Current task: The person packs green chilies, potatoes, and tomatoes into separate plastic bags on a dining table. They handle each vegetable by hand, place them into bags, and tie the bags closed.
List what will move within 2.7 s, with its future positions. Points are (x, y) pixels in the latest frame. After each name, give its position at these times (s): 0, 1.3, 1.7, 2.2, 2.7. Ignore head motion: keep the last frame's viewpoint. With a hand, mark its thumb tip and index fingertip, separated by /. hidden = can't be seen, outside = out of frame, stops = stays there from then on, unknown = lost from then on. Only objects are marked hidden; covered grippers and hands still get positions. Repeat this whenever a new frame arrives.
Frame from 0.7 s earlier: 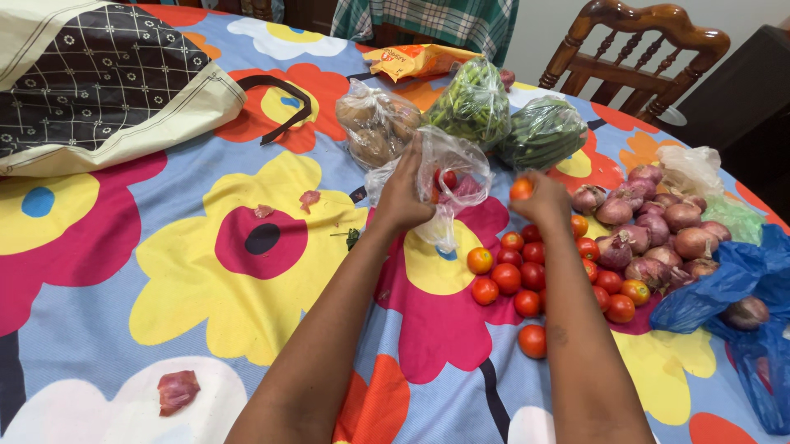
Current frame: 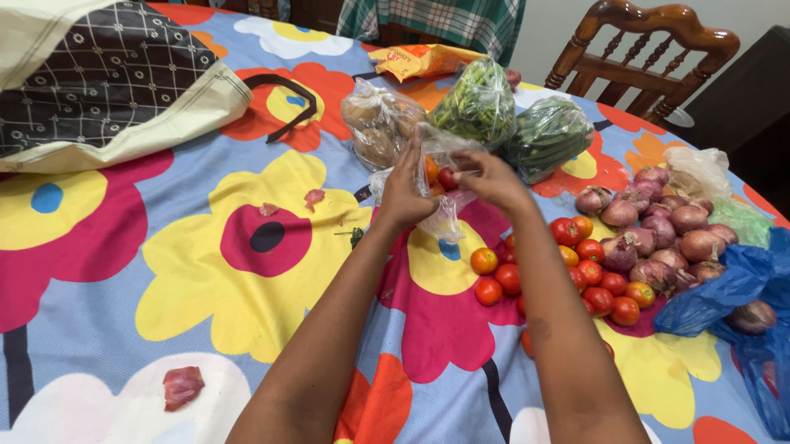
yellow-orange tomato: (483, 260) (483, 260) (480, 254) (451, 182) (433, 169)
left hand: (436, 197)/(415, 125) (433, 205)/(414, 137) (443, 213)/(428, 138) (438, 210)/(428, 138) (440, 193)/(415, 121)
right hand: (455, 178)/(452, 158) (432, 177)/(427, 161) (479, 263)/(471, 244) (457, 167)/(451, 170) (446, 193)/(433, 152)

